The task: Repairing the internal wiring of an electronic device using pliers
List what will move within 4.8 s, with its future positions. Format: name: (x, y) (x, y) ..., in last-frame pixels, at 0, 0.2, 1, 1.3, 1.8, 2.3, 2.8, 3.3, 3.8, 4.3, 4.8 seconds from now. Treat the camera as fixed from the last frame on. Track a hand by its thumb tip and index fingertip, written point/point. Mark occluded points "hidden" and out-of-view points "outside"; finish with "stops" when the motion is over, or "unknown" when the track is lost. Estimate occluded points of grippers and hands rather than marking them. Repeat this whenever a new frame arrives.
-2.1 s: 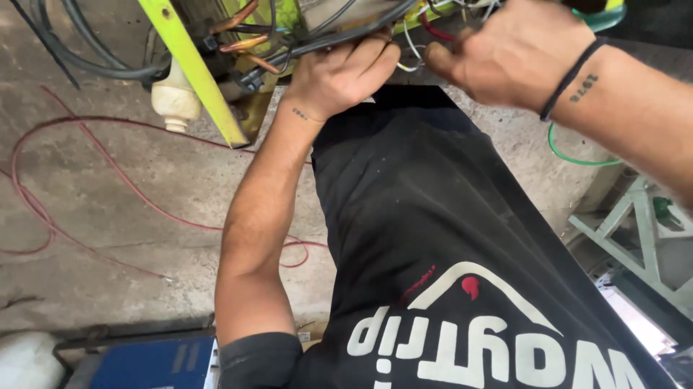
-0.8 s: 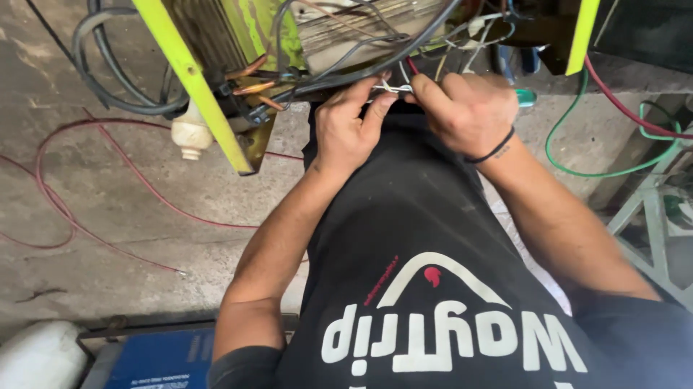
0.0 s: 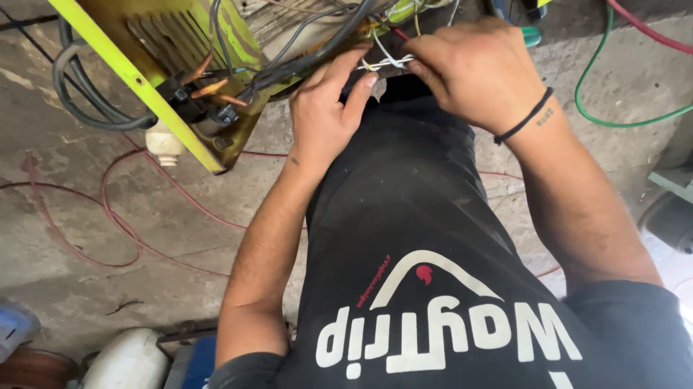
green-handled screwdriver: (518, 39) (515, 42) (508, 54) outside outside stops
thin white wires: (387, 62) (392, 61) (425, 59) (406, 55) (396, 56) (388, 45) (383, 43) (379, 34) (385, 41) (372, 45) (384, 45)
left hand: (369, 76)/(365, 49) (372, 75)/(370, 58) (399, 62)/(416, 53) (347, 78)/(342, 67) (363, 54)/(367, 84) (363, 49)/(370, 88) (359, 49)/(364, 88) (370, 50)/(379, 84) (353, 53)/(376, 62) (353, 54)/(370, 61) (369, 35)/(383, 79)
right hand: (409, 62)/(413, 49) (407, 65)/(447, 54) (515, 40)/(523, 37) (575, 12)/outside (423, 72)/(425, 37) (396, 49)/(399, 50) (395, 46)/(400, 50) (395, 38)/(400, 42) (392, 48)/(392, 30) (391, 47)/(397, 52) (401, 43)/(397, 51)

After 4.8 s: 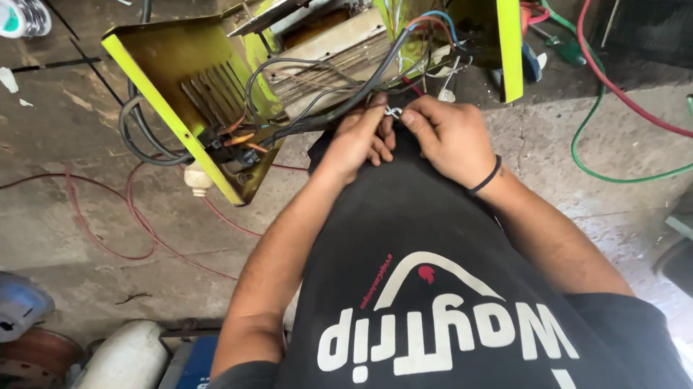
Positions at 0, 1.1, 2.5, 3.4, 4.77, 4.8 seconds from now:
thin white wires: (393, 111) (387, 111) (393, 113) (402, 120) (417, 114) (417, 114)
left hand: (383, 97)/(392, 132) (369, 114)/(391, 123) (374, 120)/(390, 129) (379, 115)/(383, 111) (397, 96)/(395, 101) (398, 97)/(395, 101)
right hand: (408, 111)/(404, 115) (400, 116)/(406, 116) (414, 123)/(412, 105) (415, 145)/(414, 134) (434, 76)/(433, 63) (436, 71)/(433, 61)

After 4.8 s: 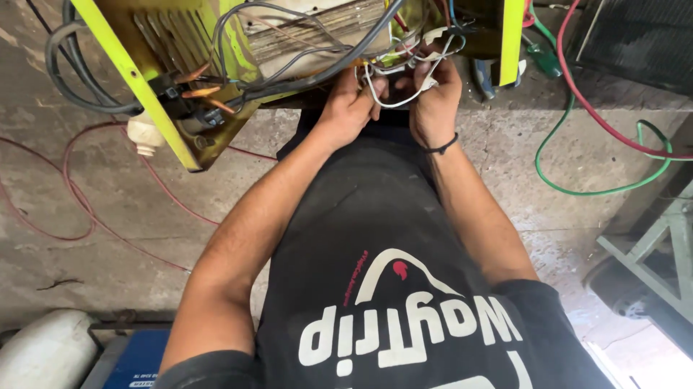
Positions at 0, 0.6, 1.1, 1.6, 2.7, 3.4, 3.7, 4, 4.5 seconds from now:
left hand: (381, 81)/(378, 85) (364, 90)/(372, 69) (366, 89)/(367, 66) (354, 81)/(356, 67) (362, 74)/(369, 73) (373, 89)/(370, 63) (373, 90)/(374, 73) (373, 97)/(367, 67) (363, 77)/(366, 66)
right hand: (422, 60)/(419, 50) (407, 59)/(407, 58) (403, 67)/(417, 55) (356, 97)/(394, 46) (371, 68)/(380, 47) (372, 81)/(370, 51) (368, 86)/(370, 57) (370, 87)/(381, 55) (366, 82)/(375, 61)

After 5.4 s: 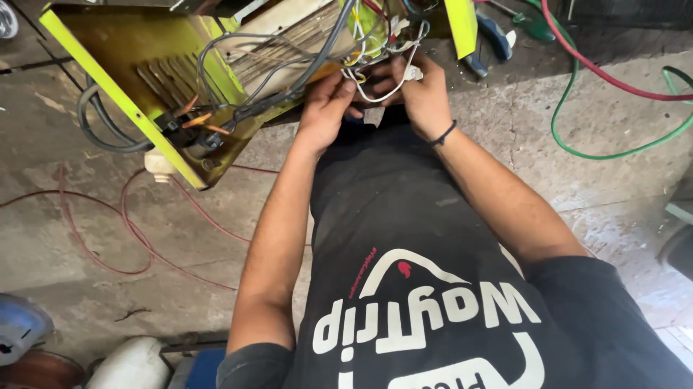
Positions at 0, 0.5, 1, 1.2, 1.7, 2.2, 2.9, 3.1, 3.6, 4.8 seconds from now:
left hand: (353, 83)/(358, 75) (352, 82)/(355, 76) (347, 78)/(351, 76) (345, 104)/(346, 90) (328, 80)/(318, 83) (346, 104)/(346, 93) (360, 86)/(357, 77) (356, 88)/(356, 82) (368, 87)/(354, 77) (365, 89)/(352, 69)
right hand: (394, 58)/(388, 60) (383, 30)/(391, 60) (377, 29)/(381, 64) (377, 49)/(383, 57) (373, 63)/(380, 64) (371, 59)/(381, 64) (370, 60)/(374, 73) (371, 63)/(375, 72) (433, 92)/(431, 83) (400, 136)/(400, 122)

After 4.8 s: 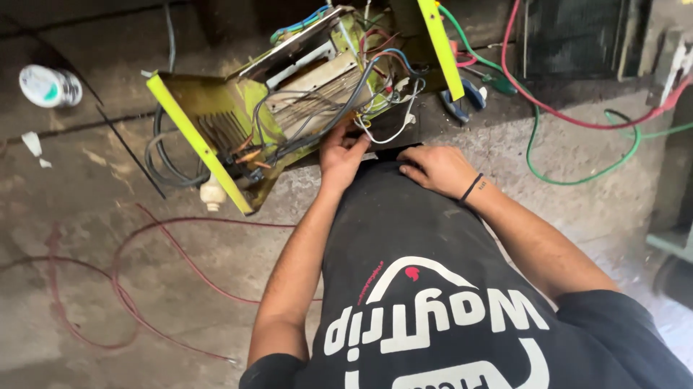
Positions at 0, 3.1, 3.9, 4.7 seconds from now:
red and navy handled pliers: hidden outside outside (430, 183)
left hand: (368, 135)/(356, 120) (565, 220)/(546, 215) (564, 270)/(546, 243) (420, 188)/(414, 166)
right hand: (402, 169)/(401, 158) outside outside (455, 223)/(422, 202)

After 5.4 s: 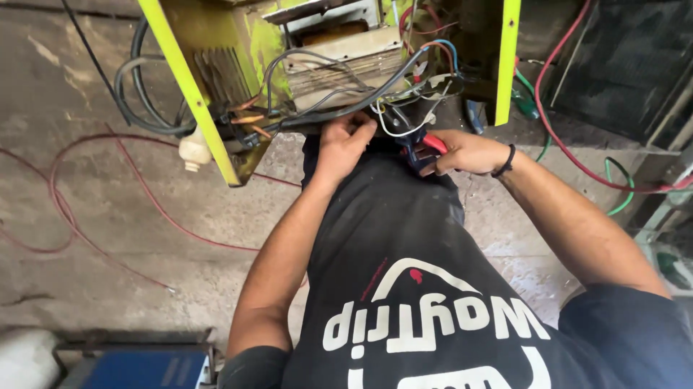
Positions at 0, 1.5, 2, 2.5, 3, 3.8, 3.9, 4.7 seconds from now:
red and navy handled pliers: (416, 138) (417, 130) (426, 127) (423, 129) (425, 128) (424, 127) (423, 127) (427, 139)
left hand: (374, 124)/(374, 123) (375, 110)/(373, 105) (377, 105)/(373, 105) (376, 108)/(372, 104) (374, 110)/(365, 106) (382, 111)/(368, 105) (383, 110)/(370, 104) (385, 105)/(379, 104)
right hand: (429, 172)/(409, 156) (432, 156)/(405, 143) (442, 142)/(419, 130) (439, 148)/(415, 138) (439, 146)/(413, 135) (434, 146)/(428, 133) (426, 150)/(415, 138) (440, 165)/(416, 155)

